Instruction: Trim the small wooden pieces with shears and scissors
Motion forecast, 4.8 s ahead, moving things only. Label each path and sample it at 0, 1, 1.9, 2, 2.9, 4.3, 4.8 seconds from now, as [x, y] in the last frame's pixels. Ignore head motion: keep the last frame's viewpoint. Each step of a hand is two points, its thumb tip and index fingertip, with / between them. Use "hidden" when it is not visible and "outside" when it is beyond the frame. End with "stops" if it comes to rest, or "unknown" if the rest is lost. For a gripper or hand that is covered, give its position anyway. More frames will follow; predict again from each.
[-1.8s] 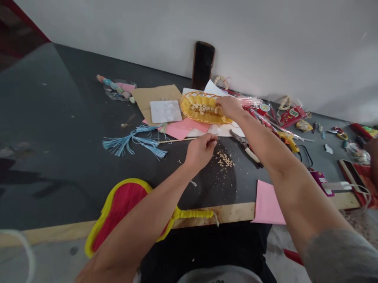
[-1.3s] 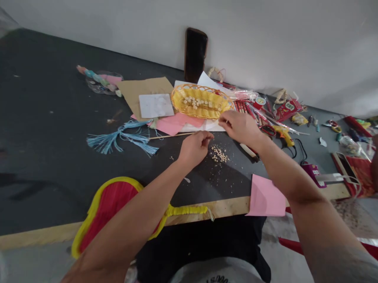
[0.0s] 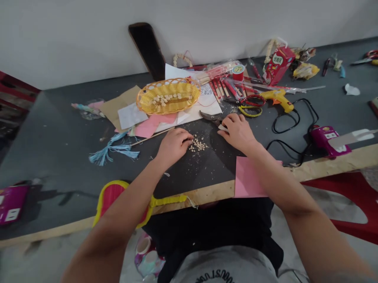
red and white pruning shears: [220, 122] [212, 116] [189, 131] [189, 131] [192, 135] [198, 129] [195, 134]
small wooden piece: hidden [178, 135] [168, 131] [167, 131] [171, 133] [179, 131] [177, 132]
left hand: [191, 141]/[193, 141] [179, 134]/[176, 132] [171, 134]/[170, 135] [171, 135]/[170, 136] [177, 136]/[176, 139] [177, 131]/[180, 133] [179, 132]/[177, 138]
right hand: [220, 131]/[222, 126] [219, 130]/[216, 121] [215, 146]/[203, 137] [214, 147]/[202, 137] [212, 147]/[204, 129] [215, 141]/[211, 129] [215, 143]/[211, 140]

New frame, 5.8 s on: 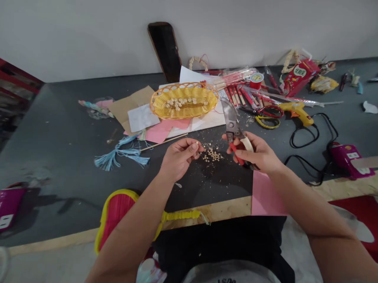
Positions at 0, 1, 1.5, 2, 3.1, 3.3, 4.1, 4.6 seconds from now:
red and white pruning shears: [236, 134] [218, 146] [217, 145] [218, 147] [239, 132] [241, 136] stops
yellow-handled scissors: [266, 119] [266, 119] [266, 119] [266, 119] [266, 119] [266, 119] [259, 111] [215, 158]
right hand: [235, 152]/[235, 145] [232, 158]/[224, 155] [233, 154]/[225, 149] [226, 156]/[229, 153] [236, 142]/[242, 138] [251, 129]/[246, 127] [253, 114]/[254, 98] [214, 162]/[211, 146]

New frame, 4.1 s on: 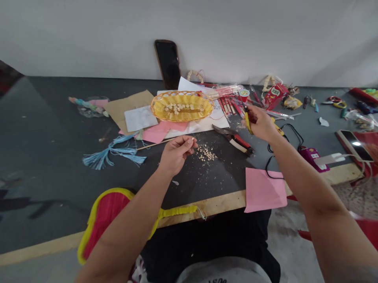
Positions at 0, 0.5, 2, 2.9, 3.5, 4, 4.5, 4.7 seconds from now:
yellow-handled scissors: [247, 118] [213, 152] [215, 155] [217, 154] [216, 154] [216, 154] [215, 155] [219, 151]
small wooden piece: [193, 139] [195, 143] [196, 146] [196, 148] [196, 148] [196, 147] [197, 147] [199, 146]
left hand: [196, 140]/[194, 141] [199, 143]/[198, 144] [202, 147]/[200, 152] [201, 148]/[199, 149] [202, 149]/[200, 148] [202, 148]/[200, 148] stops
right hand: [241, 121]/[242, 108] [209, 160]/[207, 145] [208, 166]/[207, 151] [210, 165]/[206, 151] [209, 165]/[207, 150] [209, 166]/[208, 150] [211, 164]/[208, 151] [210, 160]/[209, 146]

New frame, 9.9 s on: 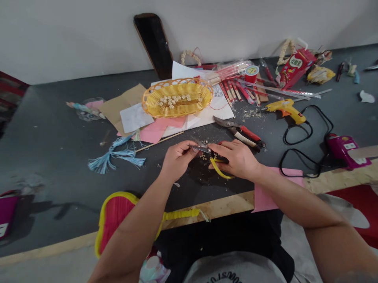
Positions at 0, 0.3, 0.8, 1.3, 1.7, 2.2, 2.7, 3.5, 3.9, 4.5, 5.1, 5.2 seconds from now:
yellow-handled scissors: [215, 158] [216, 158] [215, 158] [215, 157] [214, 159] [218, 153] [215, 158] [217, 156] [219, 153] [232, 135] [236, 129] [236, 128]
left hand: [201, 147]/[201, 150] [201, 149]/[201, 152] [202, 150]/[201, 153] [202, 148]/[201, 149] [200, 147]/[200, 148] [200, 147]/[199, 149] [201, 149]/[200, 150] [201, 148]/[199, 152] [200, 146]/[198, 149] [194, 145]/[197, 144] [206, 140]/[208, 141] [206, 141]/[208, 144]
right hand: [209, 166]/[208, 147] [211, 166]/[208, 148] [210, 168]/[207, 148] [208, 166]/[208, 148] [208, 166]/[208, 148] [210, 162]/[210, 143] [209, 167]/[208, 149] [210, 162]/[208, 145] [211, 160]/[211, 142] [223, 138]/[222, 127] unknown

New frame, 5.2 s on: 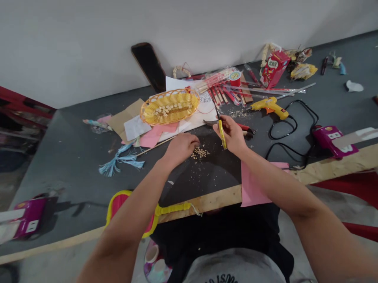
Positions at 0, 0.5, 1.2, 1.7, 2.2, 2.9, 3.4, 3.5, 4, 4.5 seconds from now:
yellow-handled scissors: [221, 128] [220, 128] [221, 129] [206, 147] [200, 154] [200, 153] [201, 153] [201, 154] [207, 146] [211, 143]
small wooden piece: hidden hidden hidden [179, 140] [178, 144] [181, 145] [181, 145] [181, 146] [187, 147] [189, 148]
left hand: [196, 142]/[199, 145] [191, 152]/[193, 151] [195, 146]/[198, 149] [180, 141]/[179, 142] [182, 146]/[180, 145] [186, 147]/[178, 143] [187, 147]/[175, 142] [187, 147]/[173, 143] [188, 148]/[182, 146] [187, 150]/[192, 151]
right hand: [214, 125]/[214, 118] [211, 127]/[214, 120] [211, 127]/[214, 120] [201, 151]/[200, 138] [195, 158]/[193, 146] [195, 160]/[195, 146] [195, 161]/[195, 147] [196, 161]/[195, 147] [201, 151]/[200, 139] [204, 147]/[206, 137]

